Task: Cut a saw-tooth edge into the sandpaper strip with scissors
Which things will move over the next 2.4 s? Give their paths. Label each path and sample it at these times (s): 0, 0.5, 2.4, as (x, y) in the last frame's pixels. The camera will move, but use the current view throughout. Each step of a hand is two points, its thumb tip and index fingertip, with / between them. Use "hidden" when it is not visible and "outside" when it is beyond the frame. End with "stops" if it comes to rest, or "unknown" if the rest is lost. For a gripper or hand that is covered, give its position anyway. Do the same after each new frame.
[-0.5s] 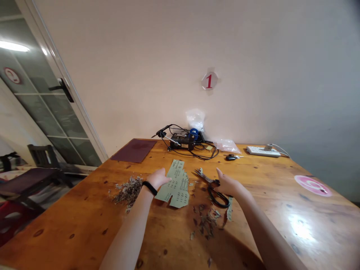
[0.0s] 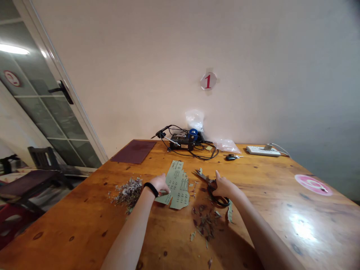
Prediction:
green printed sandpaper sheet: (176, 184) (176, 185) (199, 142)
black-handled scissors: (211, 188) (213, 171) (204, 141)
right hand: (211, 187)/(212, 181) (212, 176)/(216, 155) (205, 165)/(215, 154)

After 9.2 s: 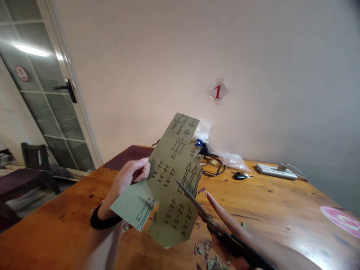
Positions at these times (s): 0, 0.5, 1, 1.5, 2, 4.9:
green printed sandpaper sheet: (169, 180) (179, 168) (188, 169) (181, 167) (203, 171) (168, 148)
black-handled scissors: hidden hidden (242, 210) (231, 211) hidden (217, 198)
left hand: (146, 158)/(135, 181) (159, 158)/(149, 180) (170, 159)/(159, 178) (162, 157)/(151, 180) (180, 168)/(166, 189) (159, 163)/(153, 186)

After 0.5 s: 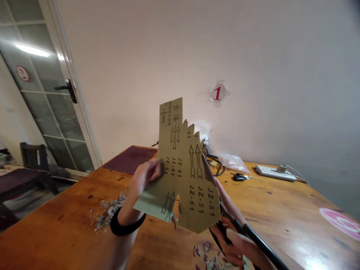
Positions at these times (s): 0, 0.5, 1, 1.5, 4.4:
green printed sandpaper sheet: (179, 169) (188, 170) (181, 168) (203, 172) (169, 149)
black-handled scissors: hidden (241, 211) (231, 212) hidden (217, 199)
left hand: (159, 159)/(149, 181) (170, 160)/(159, 179) (163, 158)/(151, 181) (180, 168)/(166, 190) (159, 164)/(153, 187)

